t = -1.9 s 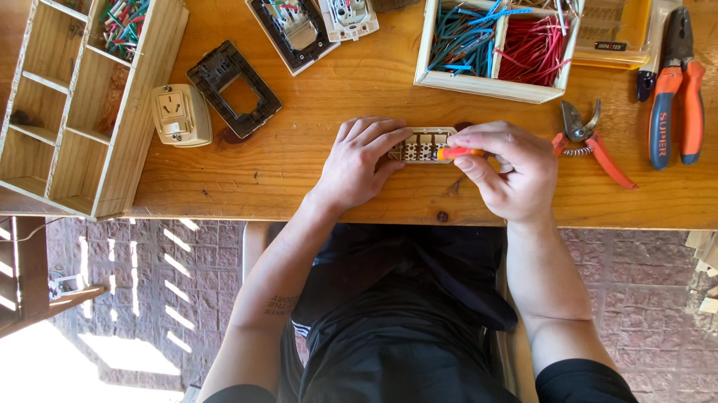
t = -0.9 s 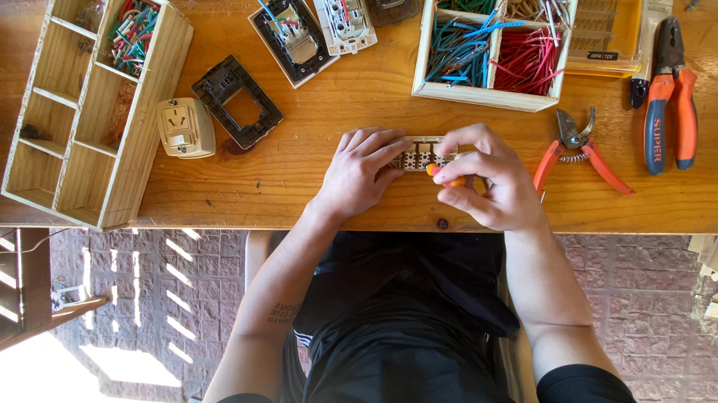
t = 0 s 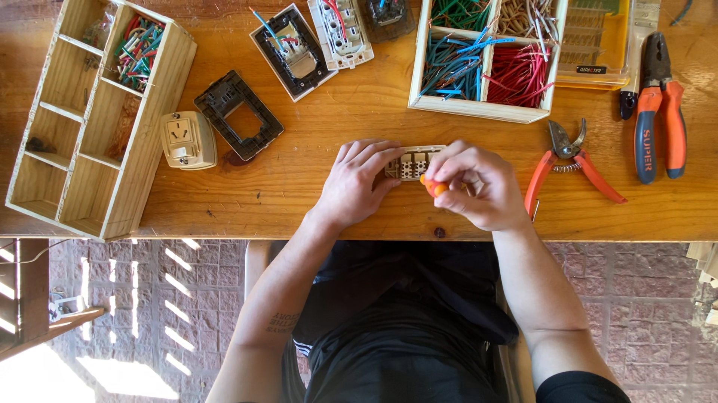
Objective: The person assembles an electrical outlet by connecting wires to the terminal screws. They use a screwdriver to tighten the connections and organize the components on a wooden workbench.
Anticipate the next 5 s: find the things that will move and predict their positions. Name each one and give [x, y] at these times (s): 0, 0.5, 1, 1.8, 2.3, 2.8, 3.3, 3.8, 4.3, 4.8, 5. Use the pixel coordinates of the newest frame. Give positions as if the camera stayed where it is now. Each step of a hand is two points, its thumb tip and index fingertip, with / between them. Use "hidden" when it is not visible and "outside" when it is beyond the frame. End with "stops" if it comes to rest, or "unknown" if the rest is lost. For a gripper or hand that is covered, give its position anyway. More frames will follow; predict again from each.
red and yellow screwdriver: [434, 186] [440, 191] [448, 183] [448, 178] [435, 182] [431, 189] [433, 180] [432, 180] [431, 184] stops
right hand: [439, 193]/[438, 178] [452, 190]/[429, 186] [445, 198]/[443, 180] [454, 194]/[466, 170] [453, 185]/[444, 175] [439, 198]/[414, 185] [437, 189]/[418, 173] [435, 190]/[431, 171] [435, 192]/[432, 176] [432, 199]/[426, 184] [431, 200]/[427, 182]

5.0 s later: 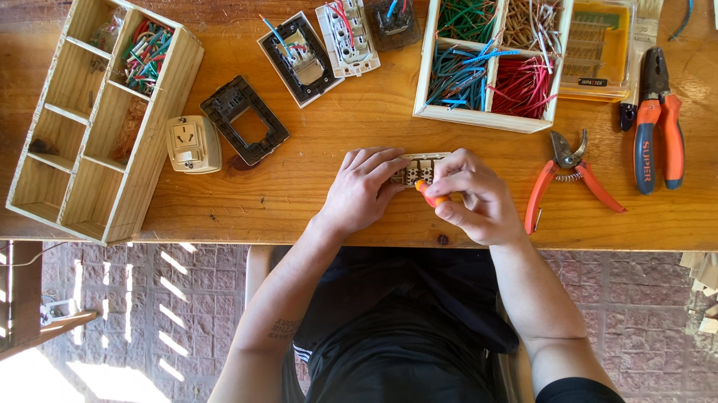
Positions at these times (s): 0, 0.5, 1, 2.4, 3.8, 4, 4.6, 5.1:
red and yellow screwdriver: [432, 195] [438, 199] [441, 206] [475, 184] [472, 155] stops
beige outlet module with angled corners: [418, 170] [420, 170] [423, 170] [278, 110] stops
black outlet mounting frame: [245, 121] [245, 121] [245, 121] [237, 116] [427, 174] [431, 174] [440, 175] [439, 175]
right hand: [436, 209]/[433, 190] [441, 219]/[429, 200] [442, 232]/[444, 202] [510, 168]/[486, 169] [461, 196]/[458, 184] [492, 174]/[486, 166] [556, 30]/[551, 20] [521, 30]/[527, 42]

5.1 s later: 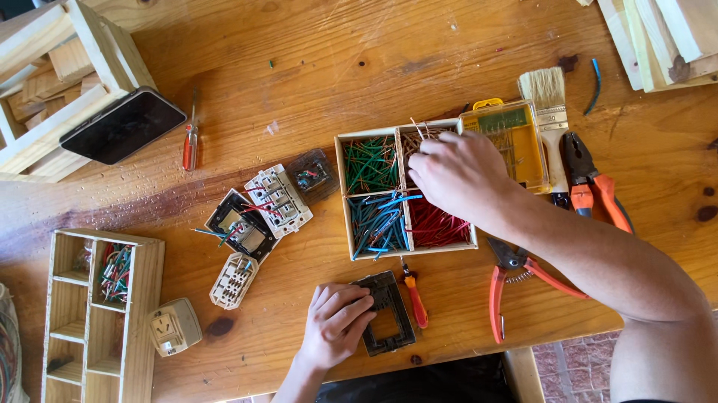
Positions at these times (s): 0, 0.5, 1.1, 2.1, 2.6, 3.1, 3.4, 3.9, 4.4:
black outlet mounting frame: [384, 313] [383, 313] [379, 319] [374, 326] [374, 326] [374, 326] [374, 326] [291, 319] [259, 321]
short white wire: hidden [422, 150] [424, 237] [371, 350] [370, 329] [369, 330] [379, 336] [400, 308] [401, 309]
left hand: [373, 308]/[371, 300] [373, 311]/[371, 302] [369, 326]/[368, 312] [347, 354]/[353, 357] [349, 336]/[354, 336] [360, 330]/[362, 329] [365, 343]/[362, 317] [284, 321]/[279, 305] [275, 252]/[259, 235]
right hand: [420, 165]/[430, 172] [428, 160]/[435, 169] [436, 249]/[434, 250] [376, 348]/[371, 335] [381, 321]/[381, 329] [372, 329]/[366, 328] [384, 336]/[381, 334] [402, 303]/[406, 299] [400, 303]/[404, 299]

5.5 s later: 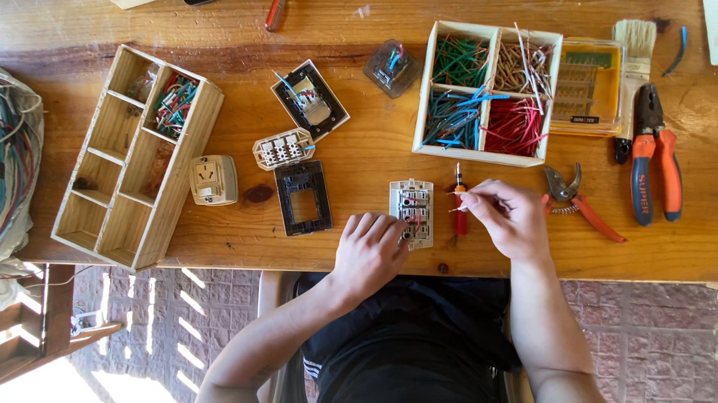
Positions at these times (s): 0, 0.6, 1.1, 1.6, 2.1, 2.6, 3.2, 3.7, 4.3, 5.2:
short white wire: [460, 201] [445, 228] [452, 243] [454, 229] [437, 219] [430, 219] [428, 223] [426, 223] [423, 221] [426, 214]
left hand: [406, 240]/[405, 228] [441, 249]/[446, 246] [437, 257]/[440, 253] [402, 245]/[398, 185] [416, 251]/[405, 187] [412, 249]/[404, 190] [413, 248]/[405, 192] [413, 246]/[404, 192] [411, 241]/[403, 195] [410, 239]/[395, 177]
right hand: [468, 196]/[463, 202] [450, 226]/[454, 241] [455, 237]/[455, 246] [456, 223]/[457, 217] [439, 223]/[438, 218] [429, 224]/[429, 218] [427, 230]/[427, 218] [425, 231]/[428, 222] [423, 229]/[425, 218] [443, 215]/[435, 207]

